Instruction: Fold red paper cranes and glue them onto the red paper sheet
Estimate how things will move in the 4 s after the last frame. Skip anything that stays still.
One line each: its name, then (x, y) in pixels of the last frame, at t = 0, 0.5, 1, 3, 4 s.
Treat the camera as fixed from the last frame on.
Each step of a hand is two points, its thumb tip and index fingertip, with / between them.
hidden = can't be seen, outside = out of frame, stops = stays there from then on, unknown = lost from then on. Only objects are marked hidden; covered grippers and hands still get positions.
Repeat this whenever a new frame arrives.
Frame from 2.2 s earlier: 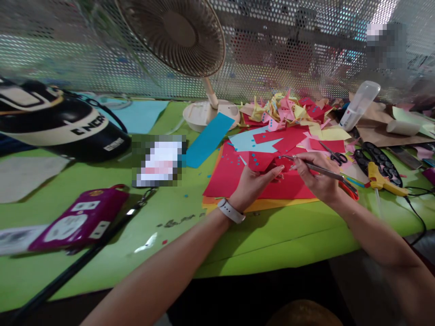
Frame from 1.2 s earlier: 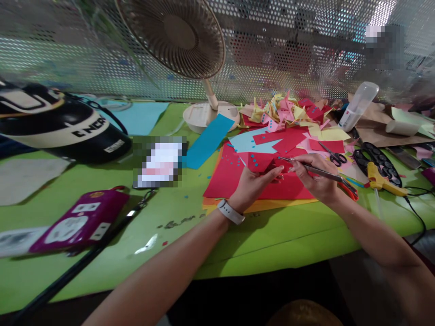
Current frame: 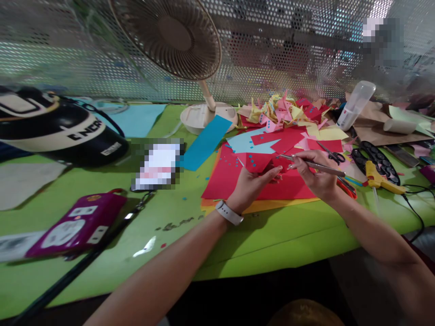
red paper cutout with blue dots: (260, 162) (258, 161) (265, 164) (247, 154) (251, 154)
metal tweezers: (313, 165) hidden (306, 161) (321, 185) (314, 195)
left hand: (285, 169)/(280, 169) (281, 167)/(275, 165) (288, 175)/(283, 171) (272, 158)/(266, 158) (274, 161)/(270, 161)
right hand: (295, 160)/(292, 159) (300, 152)/(295, 147) (286, 158)/(284, 153) (312, 178)/(303, 178) (378, 184)/(375, 177)

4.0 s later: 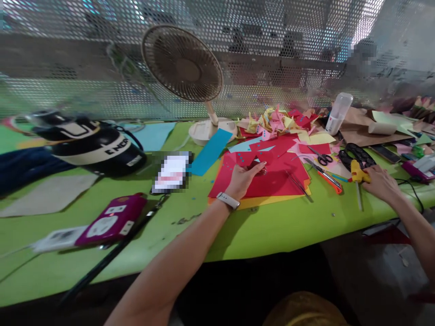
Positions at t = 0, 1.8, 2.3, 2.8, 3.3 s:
yellow hot glue gun: (360, 174) (290, 163) stops
right hand: (364, 180)/(361, 174) (282, 174)/(281, 171) unknown

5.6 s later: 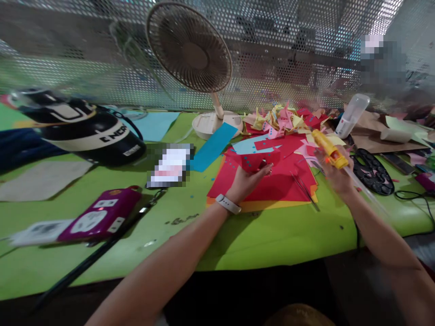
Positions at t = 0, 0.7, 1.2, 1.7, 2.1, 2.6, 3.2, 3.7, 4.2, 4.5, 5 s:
red paper cutout with blue dots: (254, 162) (240, 153) (228, 147) (224, 146) (221, 143) (220, 145) (219, 145) (220, 145) (234, 151) (249, 161) (252, 163)
metal tweezers: (305, 191) (305, 191) (305, 191) (311, 172) (299, 172) (281, 153) (274, 154) (274, 155) (303, 146) (300, 151) (303, 152)
yellow hot glue gun: (330, 150) (367, 174) (371, 177) stops
left hand: (274, 167)/(268, 169) (263, 156)/(257, 155) (249, 148)/(244, 147) (246, 144)/(243, 145) (243, 143)/(241, 144) (242, 143)/(240, 144) (244, 143)/(242, 145) (245, 143)/(243, 145) (256, 151)/(253, 152) (273, 162)/(269, 164) (276, 164)/(272, 166)
right hand: (314, 155)/(317, 159) (366, 181)/(370, 174) (309, 204)/(304, 189) (311, 178)/(308, 171) (290, 177)/(295, 180) (268, 151)/(272, 157) (266, 153)/(268, 155) (266, 152)/(268, 156) (295, 139)/(298, 135) (294, 144)/(297, 139) (297, 144)/(299, 141)

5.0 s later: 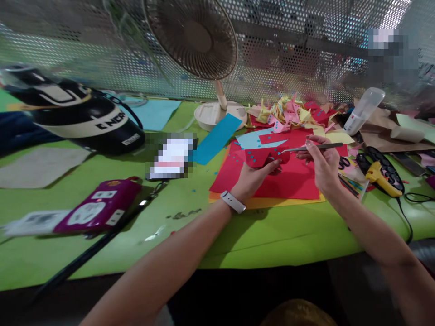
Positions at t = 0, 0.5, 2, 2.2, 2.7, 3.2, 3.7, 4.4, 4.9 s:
metal tweezers: (313, 149) (313, 148) (316, 147) (316, 147) (316, 148) (317, 148) (317, 147) (319, 145) (310, 185)
right hand: (307, 139)/(309, 137) (307, 140)/(309, 139) (309, 139)/(311, 141) (309, 140)/(312, 141) (309, 140)/(311, 141) (310, 139)/(311, 140) (310, 139)/(312, 141) (306, 144)/(304, 144) (336, 177)/(321, 165)

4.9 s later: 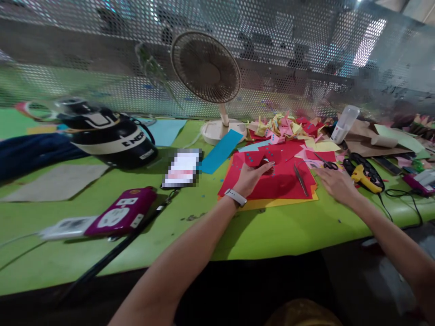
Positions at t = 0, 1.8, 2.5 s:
yellow hot glue gun: (364, 177) (357, 157) hidden
right hand: (325, 179)/(312, 169) (346, 165)/(351, 168) unknown

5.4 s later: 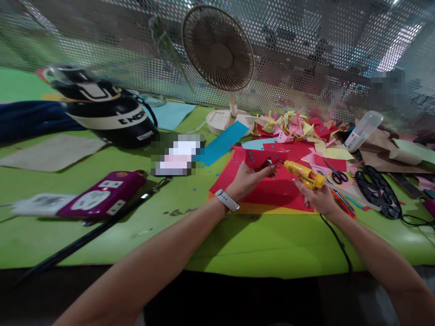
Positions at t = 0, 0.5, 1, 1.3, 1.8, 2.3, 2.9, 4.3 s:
red paper cutout with blue dots: (256, 158) (247, 151) (236, 144) (235, 144) (228, 141) (229, 142) (222, 141) (220, 142)
metal tweezers: (305, 197) (305, 197) (305, 197) (305, 197) (297, 189) (310, 164) (287, 149) (248, 149)
yellow hot glue gun: (305, 175) (335, 161) (374, 191) (375, 192) (377, 196) stops
left hand: (281, 168)/(272, 165) (271, 158)/(264, 159) (259, 147)/(254, 148) (257, 146)/(253, 147) (250, 142)/(247, 143) (248, 143)/(245, 144) (243, 138)/(241, 140) (239, 139)/(237, 141)
right hand: (295, 188)/(295, 187) (329, 170)/(333, 167) (372, 199)/(377, 192) (343, 184)/(336, 178) (306, 192)/(298, 194) (307, 163)/(304, 160) (290, 153)/(289, 157) (251, 155)/(249, 159)

